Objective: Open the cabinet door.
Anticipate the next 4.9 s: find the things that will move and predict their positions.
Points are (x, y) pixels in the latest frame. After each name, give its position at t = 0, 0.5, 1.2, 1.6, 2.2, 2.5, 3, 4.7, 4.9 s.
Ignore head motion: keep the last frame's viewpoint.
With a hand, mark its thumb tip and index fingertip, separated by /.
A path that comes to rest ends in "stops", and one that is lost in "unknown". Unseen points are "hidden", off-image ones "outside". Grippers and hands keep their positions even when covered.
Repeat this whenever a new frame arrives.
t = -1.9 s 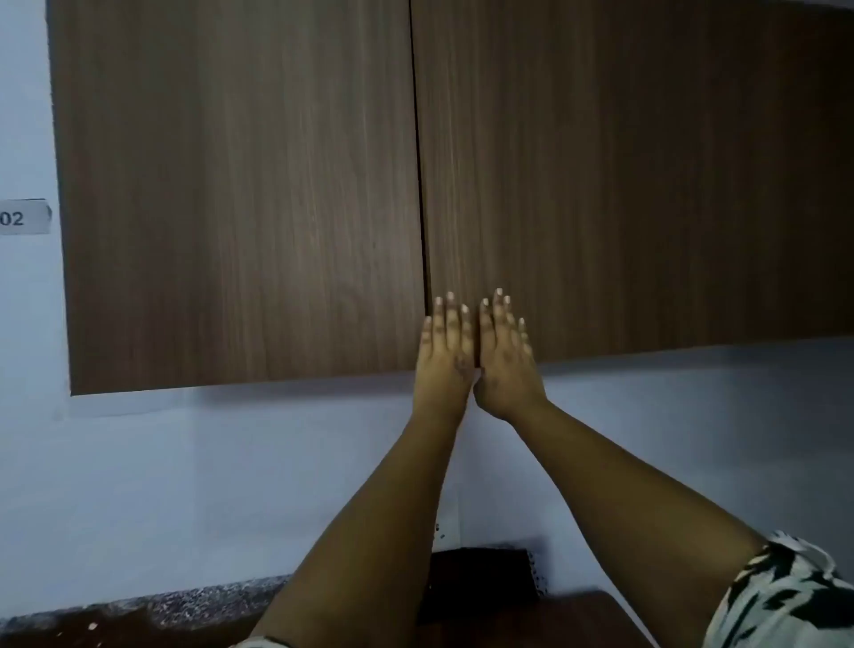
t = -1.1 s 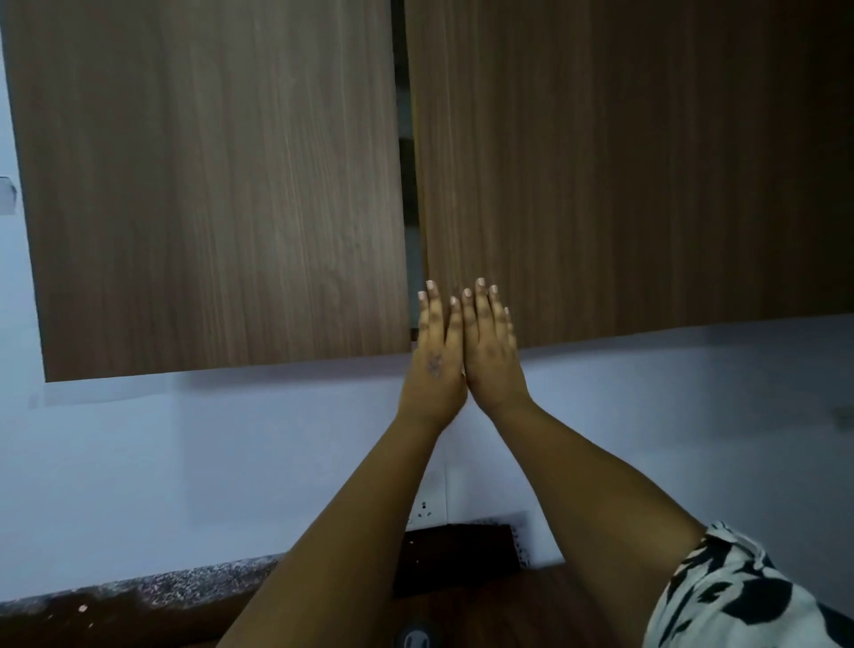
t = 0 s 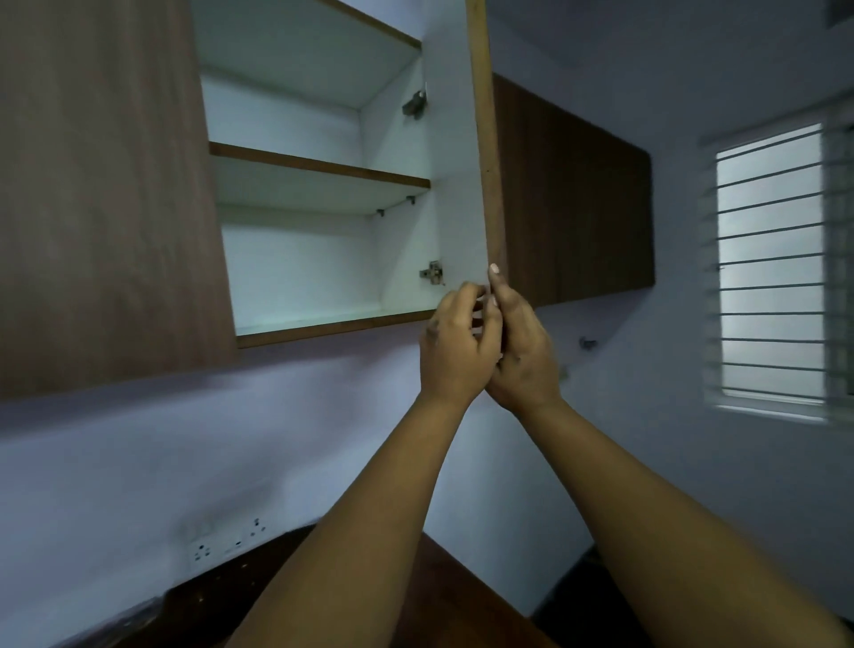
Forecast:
wooden cabinet door with white inner face: (462, 127) (517, 130) (528, 142) (521, 147) (460, 199) stops
wooden cabinet door with white inner face: (100, 167) (100, 167) (100, 167) (100, 167) (100, 167) (100, 167) outside hidden hidden
left hand: (488, 297)/(486, 303) (622, 291)/(604, 270) (663, 332)/(679, 280) (659, 323)/(667, 285) (422, 326)/(398, 287) (261, 361)/(226, 315) (178, 345)/(176, 303) unknown
right hand: (477, 322)/(498, 265) (594, 313)/(632, 265) (686, 341)/(682, 312) (672, 320)/(692, 294) (432, 326)/(439, 295) (260, 352)/(271, 315) (193, 301)/(213, 287) unknown

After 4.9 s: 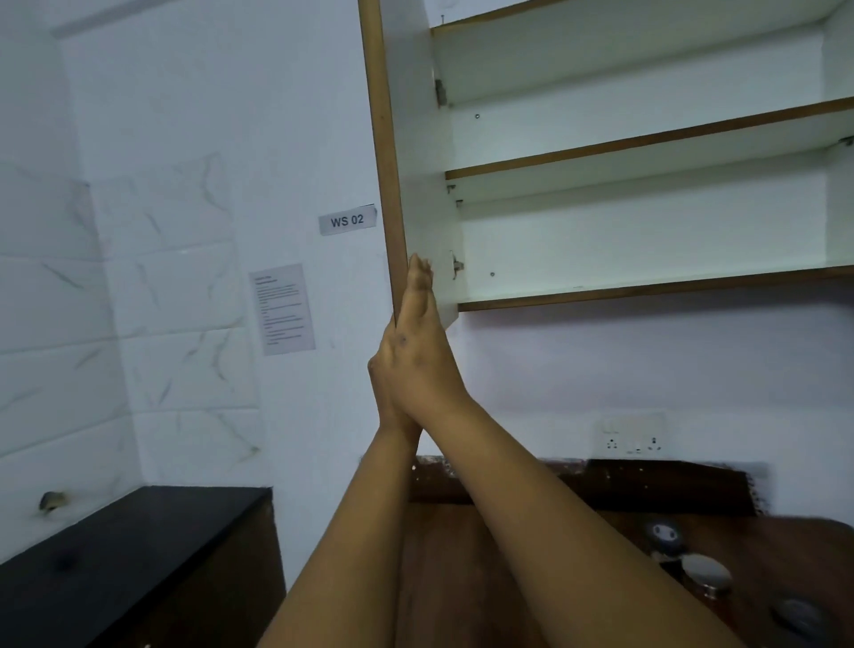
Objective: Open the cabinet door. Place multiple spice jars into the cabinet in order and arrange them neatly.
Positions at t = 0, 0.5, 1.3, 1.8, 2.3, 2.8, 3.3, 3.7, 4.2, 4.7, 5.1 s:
silver-lidded glass jar of brown spice: hidden hidden (579, 611) (579, 611) (582, 604) (574, 592) (542, 466) (550, 445) (557, 435) (563, 426) (549, 401)

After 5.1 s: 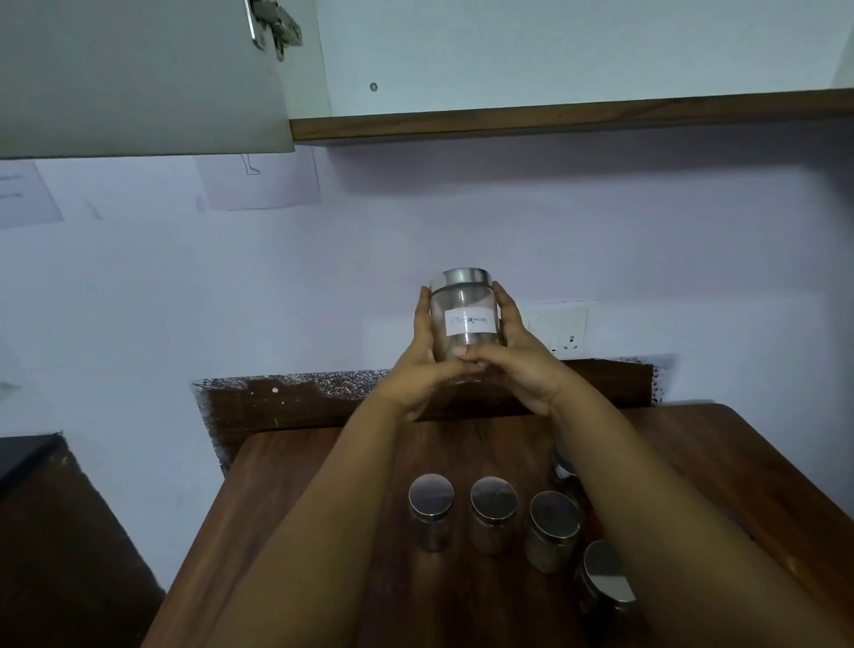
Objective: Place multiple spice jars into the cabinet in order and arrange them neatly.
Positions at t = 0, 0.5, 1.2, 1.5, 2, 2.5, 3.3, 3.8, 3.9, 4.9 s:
silver-lidded glass jar of brown spice: (464, 318) (459, 232) (393, 52) (369, 66) (343, 74) (341, 69) stops
silver-lidded glass jar of brown spice: (492, 514) (492, 514) (492, 514) (492, 514) (492, 514) (492, 514) (492, 514) (483, 516) (484, 514) (475, 359)
left hand: (481, 371)/(434, 289) (466, 288)/(421, 200) (400, 140)/(361, 91) (376, 164)/(354, 109) (378, 170)/(356, 116) (368, 172)/(354, 112) (424, 337)/(391, 276) (444, 507)/(407, 456) (441, 498)/(408, 451) (480, 349)/(474, 352)
right hand: (454, 351)/(484, 283) (437, 275)/(494, 194) (376, 102)/(412, 61) (351, 106)/(392, 76) (328, 104)/(362, 89) (342, 110)/(377, 107) (443, 297)/(474, 245) (473, 533)/(479, 471) (474, 533)/(482, 479) (501, 304)/(487, 325)

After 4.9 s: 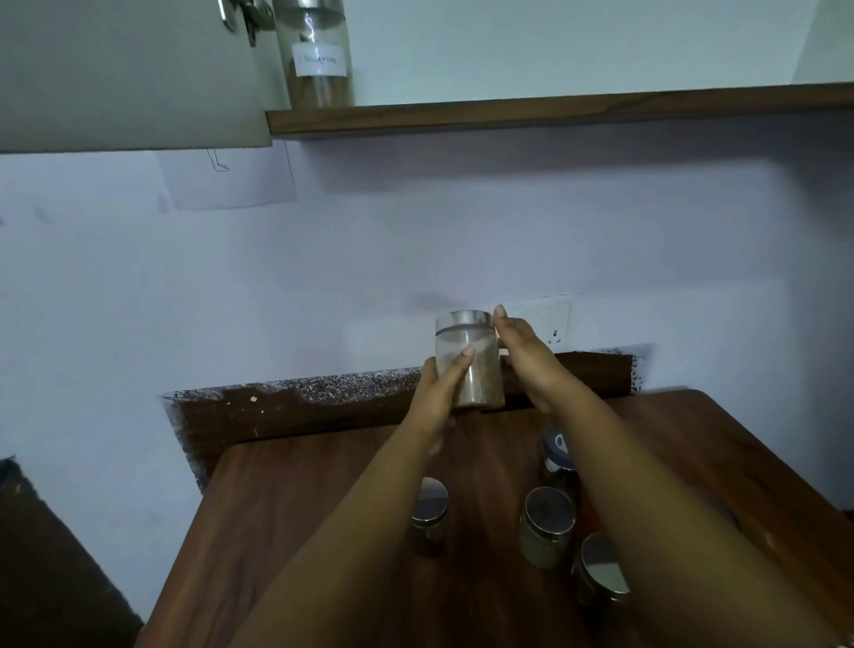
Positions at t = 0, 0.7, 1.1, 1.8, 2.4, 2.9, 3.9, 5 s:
silver-lidded glass jar of brown spice: (470, 361) (468, 325) (472, 310) (486, 295) (473, 274) (500, 147) (393, 52) (383, 61)
left hand: (475, 350)/(467, 352) (450, 327)/(474, 327) (449, 309)/(466, 302) (484, 300)/(459, 257) (506, 309)/(438, 232) (518, 221)/(434, 86) (413, 136)/(382, 117) (406, 168)/(381, 122)
right hand: (495, 303)/(479, 324) (494, 283)/(462, 316) (470, 278)/(504, 268) (492, 267)/(502, 266) (494, 253)/(491, 239) (484, 167)/(531, 90) (374, 93)/(403, 93) (409, 86)/(448, 51)

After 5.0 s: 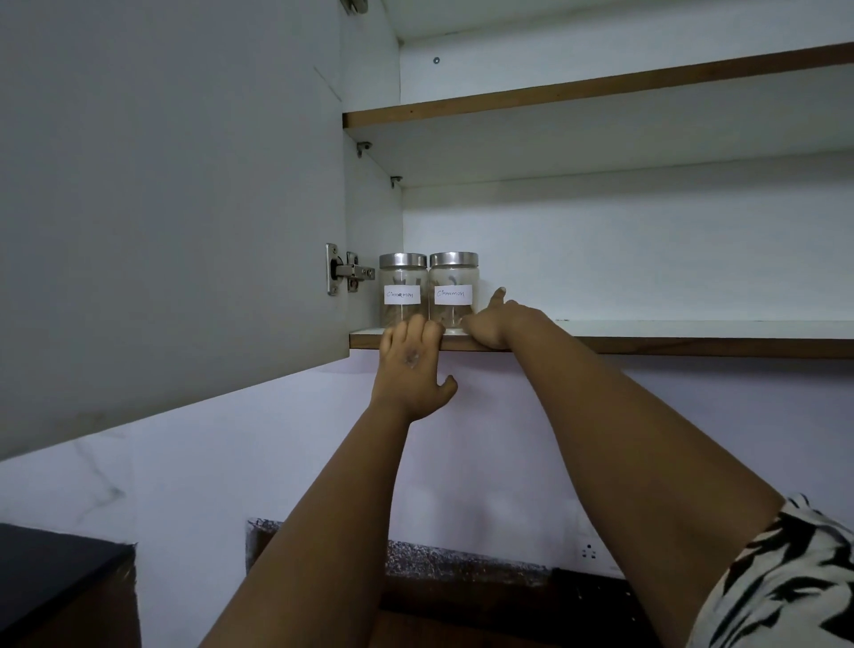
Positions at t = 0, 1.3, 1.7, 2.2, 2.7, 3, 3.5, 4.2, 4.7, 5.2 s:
glass jar labelled Black Pepper: hidden outside outside (482, 559) (539, 549) (558, 541) (591, 507) (600, 381) (554, 286) (512, 288)
left hand: (449, 377)/(433, 342) outside outside (505, 598)/(464, 548) (534, 550)/(519, 514) (553, 533)/(537, 494) (609, 552)/(556, 460) (613, 443)/(548, 328) (534, 329)/(490, 291) (501, 330)/(467, 340)
right hand: (461, 315)/(502, 286) outside outside (474, 540)/(477, 537) (531, 504)/(563, 528) (563, 502)/(546, 512) (617, 477)/(591, 484) (568, 416)/(601, 349) (528, 315)/(571, 282) (486, 318)/(519, 307)

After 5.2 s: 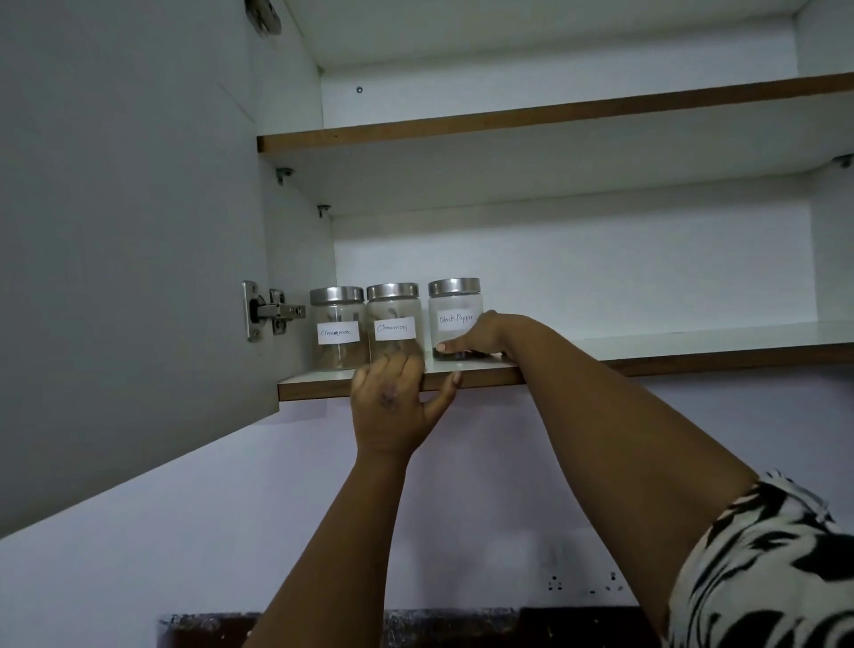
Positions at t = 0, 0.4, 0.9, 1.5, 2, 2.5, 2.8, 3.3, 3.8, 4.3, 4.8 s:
silver-lidded glass jar with a little dark spice: outside outside outside outside outside outside outside outside outside outside (616, 575)
left hand: (450, 365)/(415, 379) (450, 366)/(417, 381) (449, 371)/(420, 375) outside outside outside outside outside outside outside (570, 531)/(564, 523)
right hand: (432, 351)/(464, 336) (427, 354)/(460, 331) (475, 341)/(515, 327) outside outside outside outside outside outside (628, 641)/(606, 625) (648, 500)/(611, 501)

